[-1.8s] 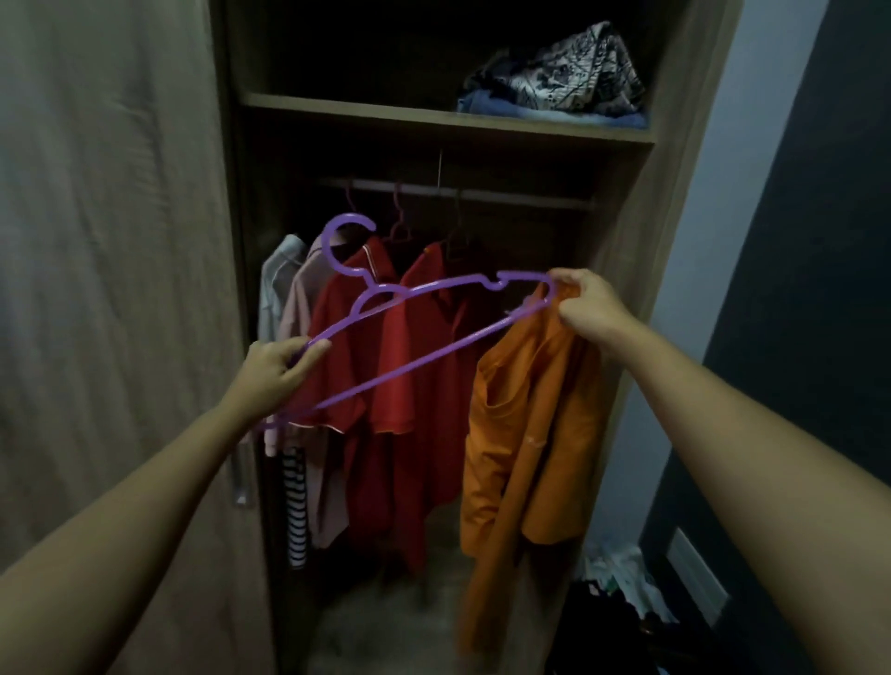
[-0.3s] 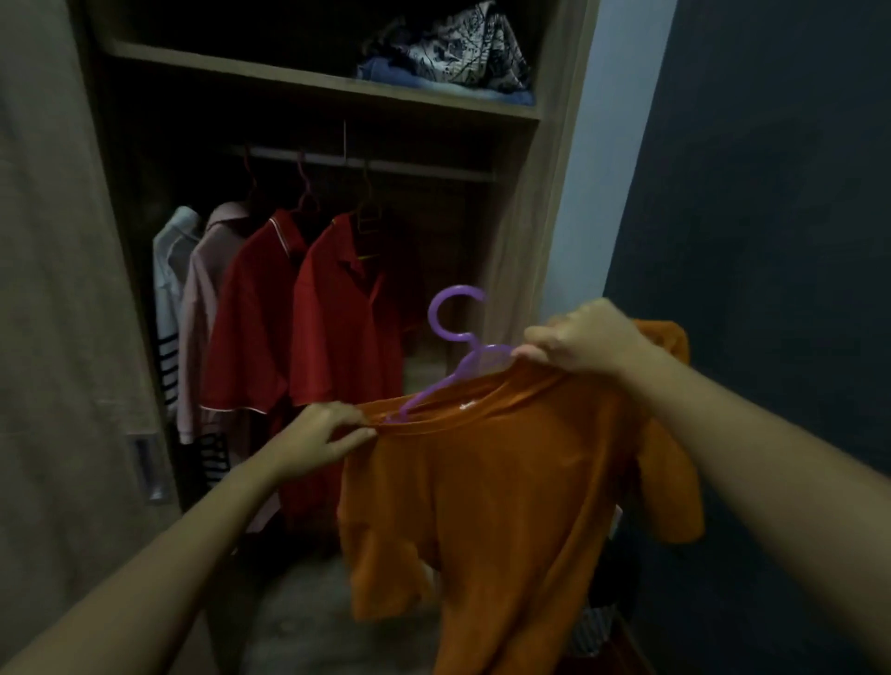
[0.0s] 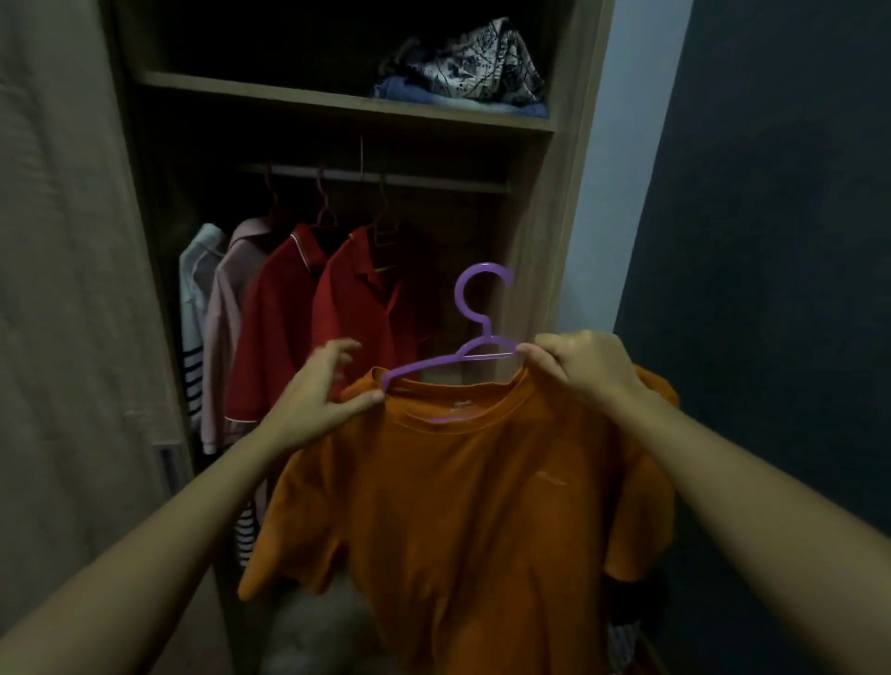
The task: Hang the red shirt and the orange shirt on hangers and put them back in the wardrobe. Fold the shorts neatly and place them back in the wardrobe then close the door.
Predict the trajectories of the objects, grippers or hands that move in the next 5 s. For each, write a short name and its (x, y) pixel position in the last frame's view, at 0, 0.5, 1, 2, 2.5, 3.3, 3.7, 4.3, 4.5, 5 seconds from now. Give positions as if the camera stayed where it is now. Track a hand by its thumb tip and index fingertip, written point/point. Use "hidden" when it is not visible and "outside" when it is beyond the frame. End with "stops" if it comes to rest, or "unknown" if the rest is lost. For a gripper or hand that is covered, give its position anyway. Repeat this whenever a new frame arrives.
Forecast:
purple plastic hanger: (487, 353) (492, 352) (439, 324) (413, 320) (433, 275) (425, 211) (436, 225) (440, 219) (430, 177) hidden
orange T-shirt: (473, 522) (454, 512) (437, 492) (398, 470) (401, 392) (379, 239) (385, 252) (397, 247) (393, 350) (393, 350)
left hand: (381, 396)/(367, 360) (385, 373)/(372, 384) (358, 337)/(319, 358) (339, 320)/(329, 325) (397, 280)/(374, 291) (355, 255)/(350, 232) (353, 251)/(352, 227) (357, 245)/(350, 231) (374, 184)/(368, 194) (434, 113)/(411, 95)
right hand: (521, 341)/(537, 363) (527, 347)/(530, 373) (561, 360)/(564, 366) (491, 337)/(479, 354) (427, 269)/(415, 276) (424, 199)/(423, 204) (427, 221)/(430, 223) (438, 210)/(444, 220) (447, 181)/(458, 180) (455, 83)/(512, 41)

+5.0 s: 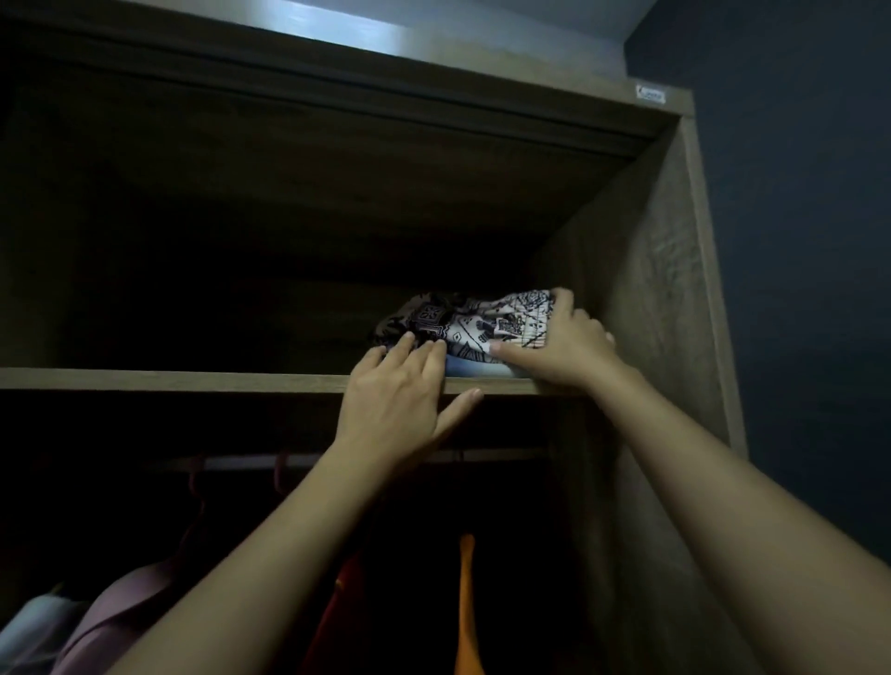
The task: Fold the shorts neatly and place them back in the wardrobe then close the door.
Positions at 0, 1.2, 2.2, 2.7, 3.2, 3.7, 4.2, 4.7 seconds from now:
black-and-white elephant-print shorts: (480, 324) (854, 273) outside hidden hidden outside outside outside

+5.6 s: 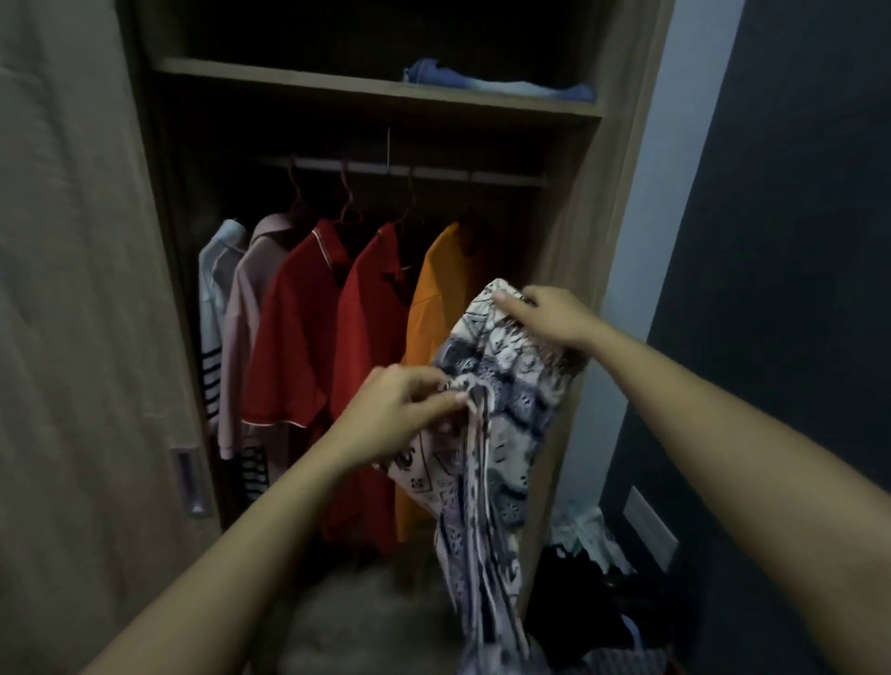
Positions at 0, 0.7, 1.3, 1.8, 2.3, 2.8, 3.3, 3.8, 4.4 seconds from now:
black-and-white elephant-print shorts: (490, 445) (445, 478) (471, 454) (419, 477) (417, 468) (427, 466) (417, 515) (415, 491) (421, 409)
left hand: (465, 398)/(462, 407) (450, 335)/(430, 363) (441, 441)/(409, 433) (382, 415)/(368, 383) (368, 411)/(344, 383) (378, 399)/(357, 358) (349, 445)/(348, 442) (374, 478)/(385, 399) (330, 365)/(327, 358)
right hand: (494, 292)/(521, 322) (467, 337)/(441, 354) (483, 364)/(472, 345) (505, 425)/(492, 394) (498, 418)/(486, 403) (496, 391)/(496, 383) (478, 431)/(479, 429) (463, 441)/(470, 392) (455, 460)/(474, 386)

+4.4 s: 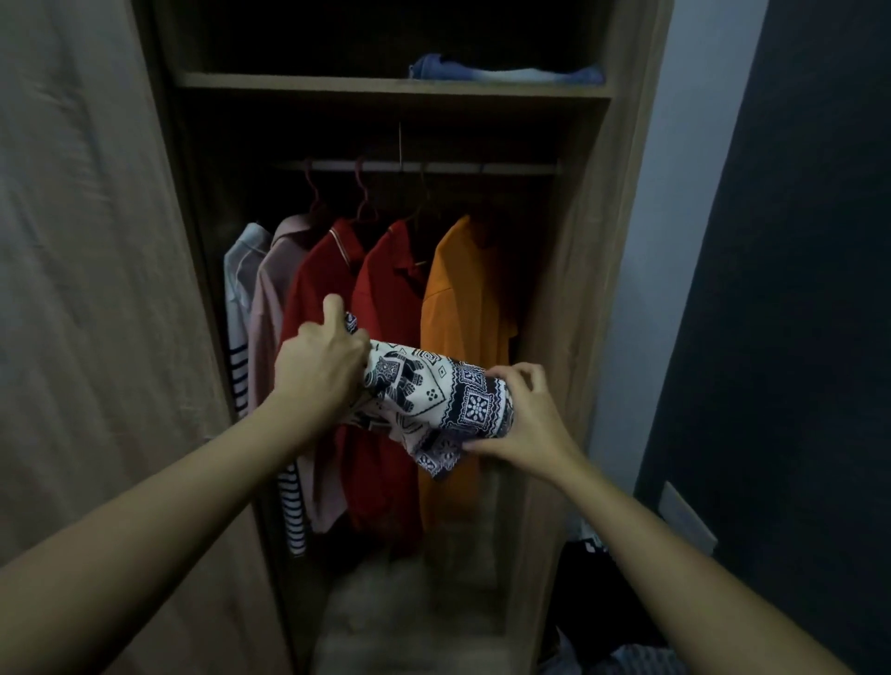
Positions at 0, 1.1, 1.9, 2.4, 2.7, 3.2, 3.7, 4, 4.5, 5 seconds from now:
black-and-white elephant-print shorts: (425, 397) outside (499, 35) (490, 23) (503, 25) hidden hidden hidden hidden hidden
wooden sliding wardrobe door: (104, 334) (104, 334) (104, 334) (104, 334) (104, 334) (104, 334) outside outside (78, 284) (356, 309)
left hand: (340, 357)/(338, 350) outside (452, 60)/(457, 19) (444, 44)/outside (437, 183)/(431, 129) (291, 390)/(296, 348) (177, 365)/(204, 335) (176, 363)/(206, 331) (285, 363)/(307, 332) (460, 371)/(482, 335)
right hand: (462, 448)/(482, 375) (534, 2)/outside (581, 66)/(570, 31) (569, 78)/outside (506, 195)/(516, 128) (324, 467)/(346, 425) (196, 534)/(218, 490) (216, 499)/(210, 475) (314, 497)/(304, 476) (474, 497)/(458, 475)

